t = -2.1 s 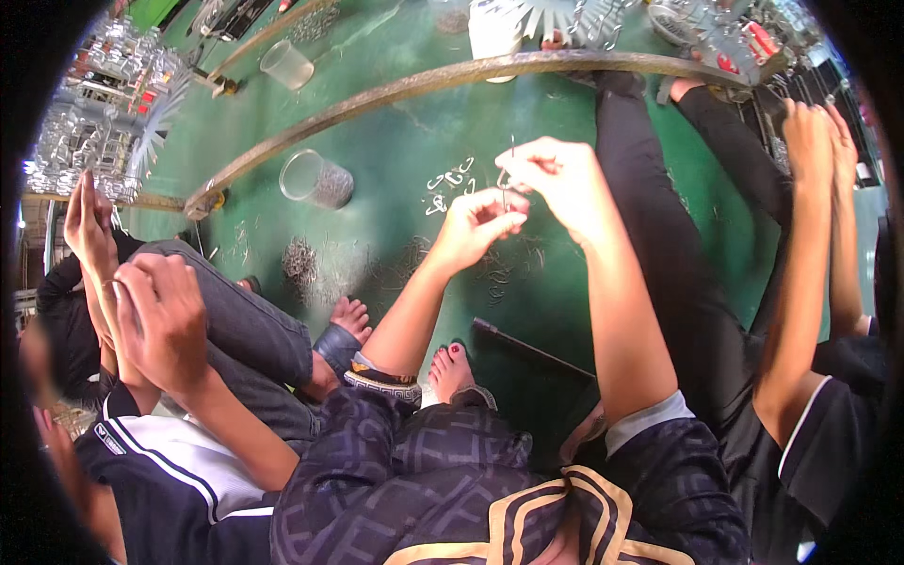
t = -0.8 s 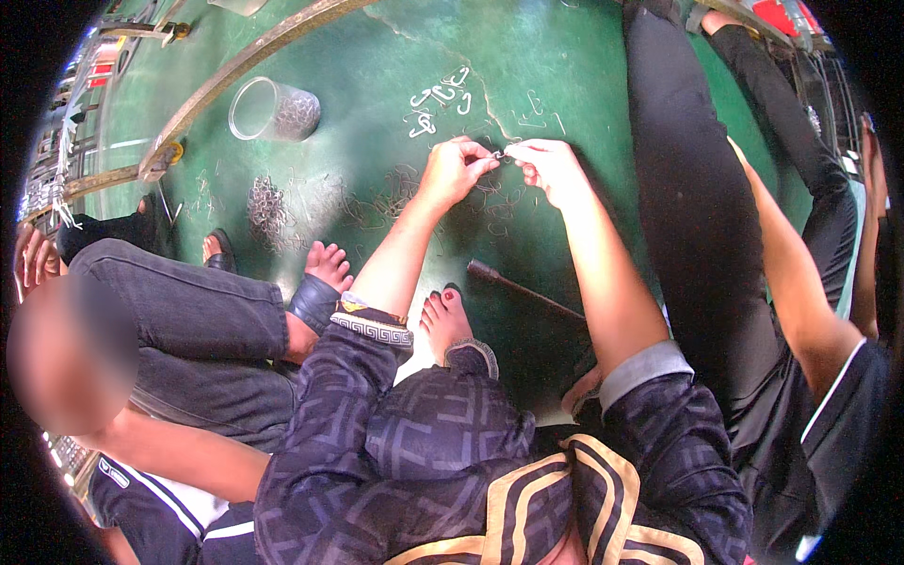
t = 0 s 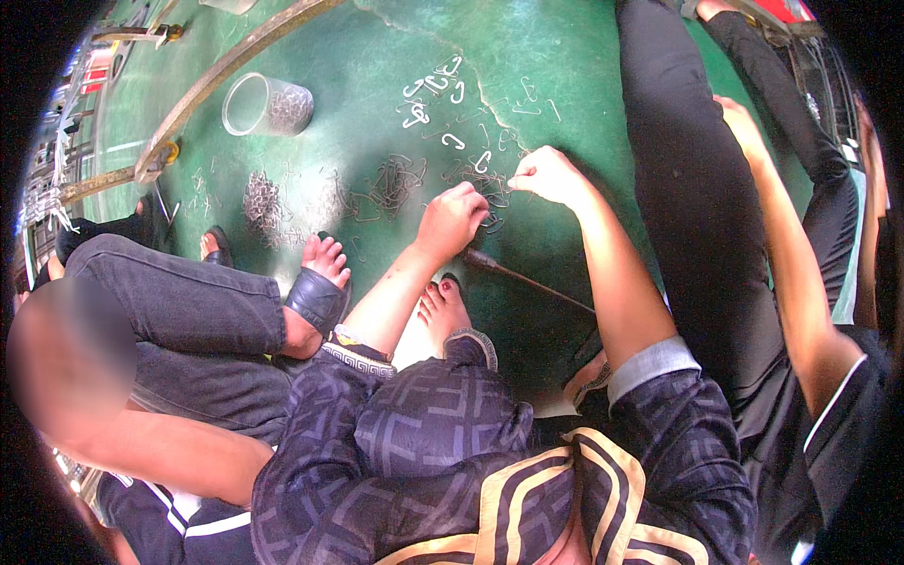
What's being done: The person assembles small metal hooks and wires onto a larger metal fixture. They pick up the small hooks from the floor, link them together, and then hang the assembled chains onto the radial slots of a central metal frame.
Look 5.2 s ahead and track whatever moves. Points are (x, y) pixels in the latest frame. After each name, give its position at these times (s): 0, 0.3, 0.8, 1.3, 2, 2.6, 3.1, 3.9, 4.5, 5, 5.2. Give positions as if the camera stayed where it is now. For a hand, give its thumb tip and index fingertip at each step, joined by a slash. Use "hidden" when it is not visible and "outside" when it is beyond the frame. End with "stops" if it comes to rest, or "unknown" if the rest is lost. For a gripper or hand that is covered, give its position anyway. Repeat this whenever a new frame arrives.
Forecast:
small silver C-shaped hook: (483, 161) (483, 161) (483, 161) (483, 161) (483, 161) (483, 161) (476, 168) (462, 181) (450, 181) (428, 173) (435, 179)
left hand: (484, 213)/(481, 209) (496, 196)/(488, 192) (495, 199)/(495, 191) (499, 200)/(498, 193) (491, 229)/(486, 226) (498, 231)/(492, 227) (457, 225)/(454, 225) (443, 179)/(444, 177) (435, 163)/(433, 165) (420, 161)/(418, 160) (431, 166)/(427, 162)
right hand: (512, 184)/(520, 179) (522, 164)/(527, 159) (523, 177)/(521, 166) (534, 189)/(532, 181) (551, 146)/(553, 144) (482, 169)/(497, 150) (483, 166)/(487, 160) (466, 173)/(464, 162) (468, 167)/(469, 151) (465, 154)/(467, 145) (464, 145)/(466, 139)

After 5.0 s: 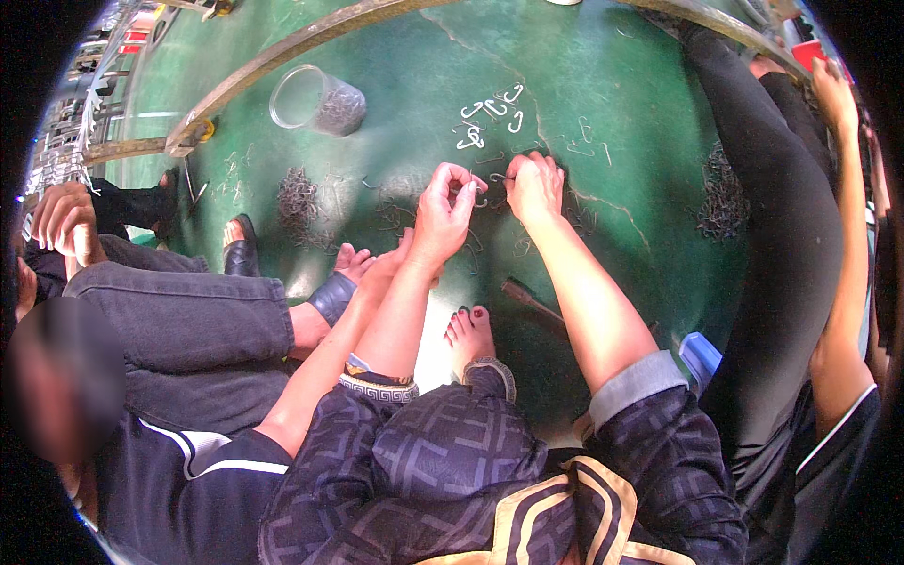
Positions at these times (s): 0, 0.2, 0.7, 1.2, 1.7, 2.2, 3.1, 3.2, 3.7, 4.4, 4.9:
small silver C-shaped hook: (480, 201) (487, 207) (518, 194) (545, 192) (542, 192) (582, 164) (600, 140) (595, 141) (571, 142) (581, 126) hidden
small silver C-shaped hook: (506, 168) (506, 167) (523, 164) (547, 171) (549, 157) (592, 135) (606, 122) (607, 123) (573, 126) (611, 72) hidden
left hand: (472, 186)/(471, 184) (482, 192)/(479, 188) (512, 178)/(510, 173) (527, 172)/(525, 156) (538, 158)/(535, 155) (513, 193)/(514, 185) (546, 175)/(540, 175) (543, 173)/(536, 172) (556, 126)/(550, 125) (599, 44)/(584, 43) unknown
right hand: (511, 182)/(515, 175) (515, 176)/(517, 169) (541, 160)/(535, 144) (555, 162)/(554, 146) (558, 169)/(561, 155) (598, 143)/(605, 138) (614, 131)/(621, 129) (613, 130)/(620, 129) (583, 138)/(589, 136) (637, 84)/(640, 79) unknown

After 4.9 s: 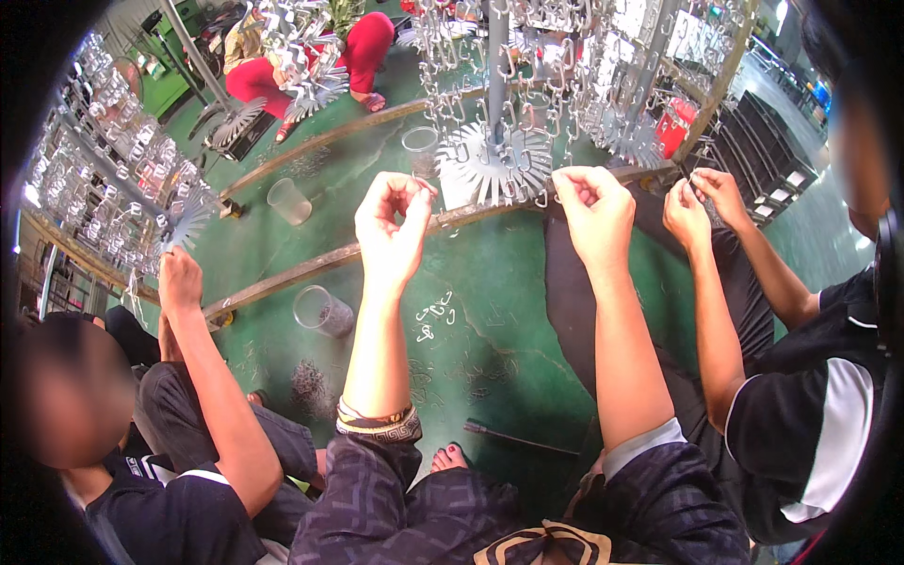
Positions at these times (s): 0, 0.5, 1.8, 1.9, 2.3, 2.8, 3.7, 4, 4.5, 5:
small silver C-shaped hook: hidden hidden (439, 187) (436, 188) (434, 210) (432, 237) (419, 317) (416, 336) (444, 338) (453, 332)
small silver C-shaped hook: hidden hidden (442, 155) (439, 157) (435, 181) (431, 211) hidden hidden hidden (452, 326)
small silver C-shaped hook: (451, 316) (451, 316) (451, 316) (451, 316) (451, 316) (451, 316) (457, 318) (455, 314) (451, 305) (448, 293)
left hand: (425, 193)/(419, 193) (415, 164)/(409, 164) (436, 144)/(433, 142) (435, 145)/(430, 143) (442, 148)/(441, 147) (423, 201)/(422, 197) (400, 332)/(398, 329) (406, 330)/(405, 324) (439, 329)/(439, 327) (450, 320)/(447, 318)
right hand: (557, 179)/(561, 175) (477, 126)/(480, 112) (446, 102)/(453, 94) (444, 103)/(450, 97) (471, 90)/(478, 102) (506, 114)/(511, 95) (455, 328)/(464, 320) (454, 325)/(454, 326) (455, 317)/(455, 311) (455, 306)/(454, 300)

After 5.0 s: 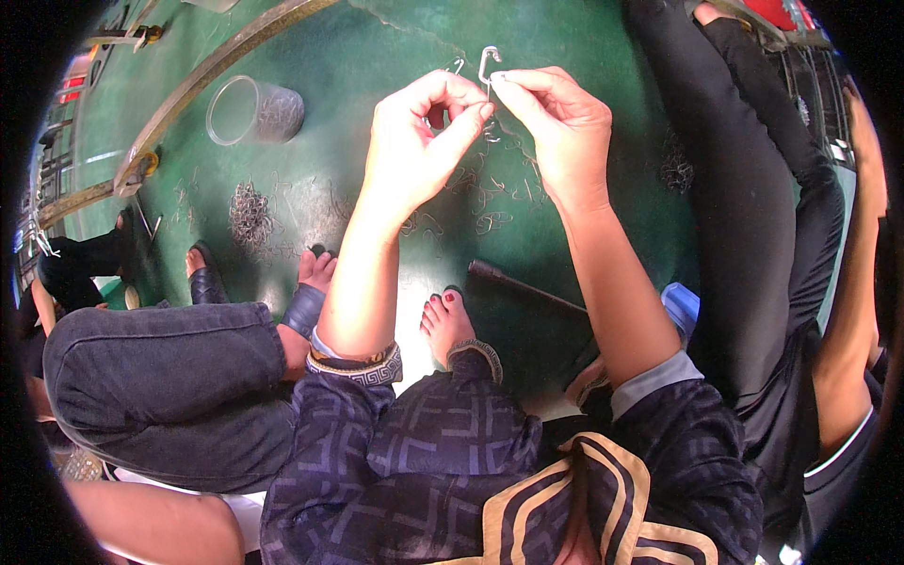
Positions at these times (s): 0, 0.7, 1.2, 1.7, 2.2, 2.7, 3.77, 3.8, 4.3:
small silver C-shaped hook: (492, 136) (559, 120) (577, 127) (574, 108) (594, 80) (612, 37) (687, 50) (687, 49) outside
small silver C-shaped hook: (490, 124) (569, 84) (583, 91) (576, 86) (598, 60) (628, 7) (696, 6) (696, 6) hidden
small silver C-shaped hook: (489, 62) (603, 58) (626, 61) (620, 45) (676, 23) hidden hidden hidden hidden
left hand: (488, 113)/(482, 108) (476, 221)/(469, 214) (469, 222)/(465, 220) (472, 217)/(466, 213) (474, 217)/(469, 209) outside unknown
right hand: (500, 89)/(501, 77) (595, 69)/(601, 54) (603, 73)/(608, 58) (591, 75)/(591, 59) (616, 55)/(616, 41) outside outside outside unknown

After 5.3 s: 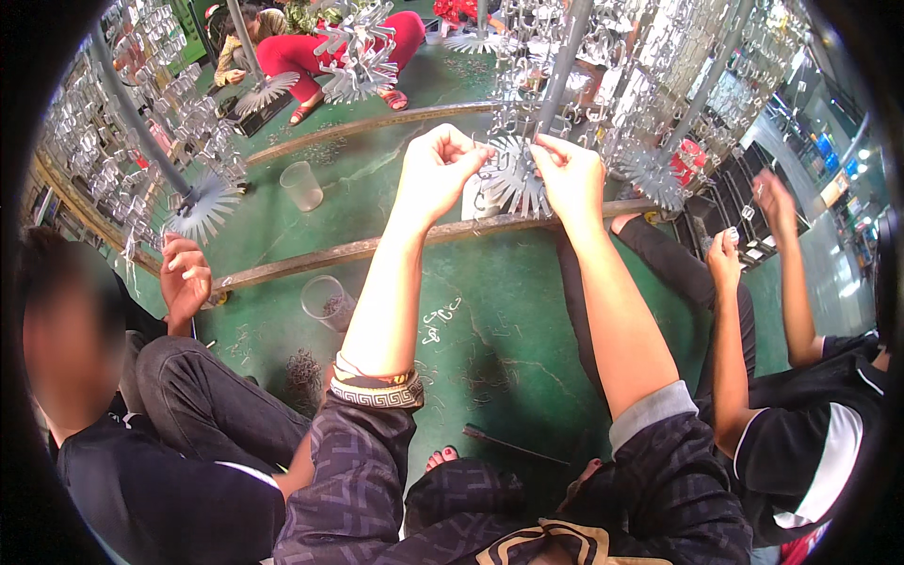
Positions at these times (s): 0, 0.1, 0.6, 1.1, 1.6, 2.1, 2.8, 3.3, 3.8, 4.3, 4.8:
small silver C-shaped hook: (493, 242) (490, 241) (496, 236) (501, 232) (506, 228) hidden hidden hidden hidden hidden (578, 234)
small silver C-shaped hook: (491, 212) (489, 210) hidden hidden hidden hidden hidden hidden hidden hidden (590, 195)
left hand: (487, 152)/(475, 157) (482, 156)/(475, 158) (509, 156)/(499, 154) (490, 150)/(483, 147) (514, 150)/(507, 147) (513, 134)/(503, 131) (510, 131)/(500, 127) (515, 123)/(505, 119) (499, 105)/(493, 101) (511, 104)/(503, 100) (527, 103)/(518, 99)
right hand: (533, 149)/(539, 136) (539, 149)/(546, 138) (543, 155)/(549, 144) (514, 145)/(522, 133) (533, 143)/(540, 138) (530, 124)/(536, 112) (538, 108)/(535, 110) (534, 114)/(532, 118) (521, 107)/(521, 112) (532, 112)/(530, 117) (597, 168)/(591, 169)

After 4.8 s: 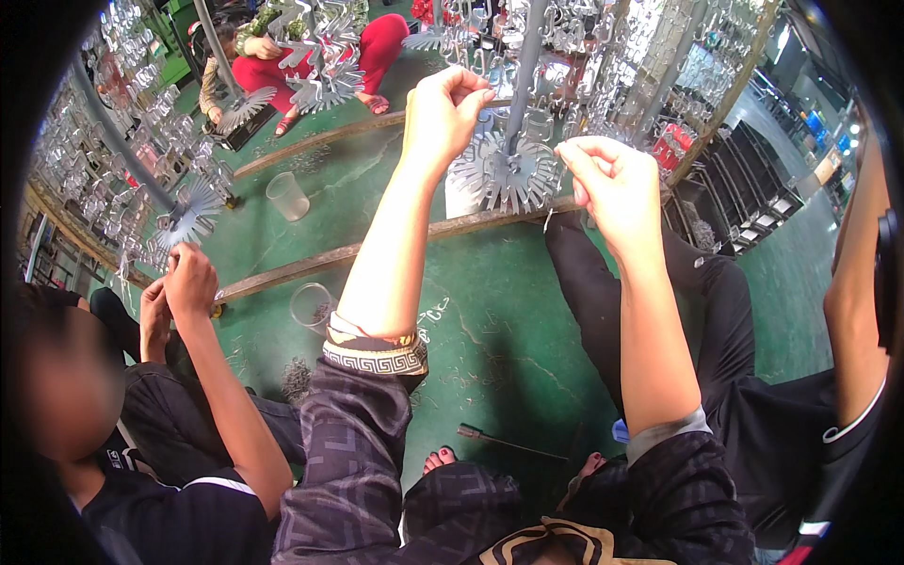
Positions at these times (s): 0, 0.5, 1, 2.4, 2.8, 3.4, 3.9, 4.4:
small silver C-shaped hook: (548, 222) (554, 239) (566, 239) (602, 250) (583, 271) (594, 287) (531, 305) (501, 338)
small silver C-shaped hook: (558, 181) (567, 204) (579, 205) (594, 217) (549, 227) (536, 247) (525, 264) (441, 340)
left hand: (491, 95)/(482, 91) (488, 111)/(483, 102) (497, 104)/(492, 94) (482, 110)/(467, 107) (402, 477)/(387, 485) (420, 499)/(410, 500) (451, 412)/(446, 398) (448, 358)/(444, 339)
right hand: (562, 152)/(557, 154) (574, 173)/(568, 174) (588, 174)/(583, 173) (607, 193)/(601, 192) (574, 208)/(564, 207) (583, 228)/(577, 234) (520, 261)/(515, 257) (446, 329)/(447, 329)

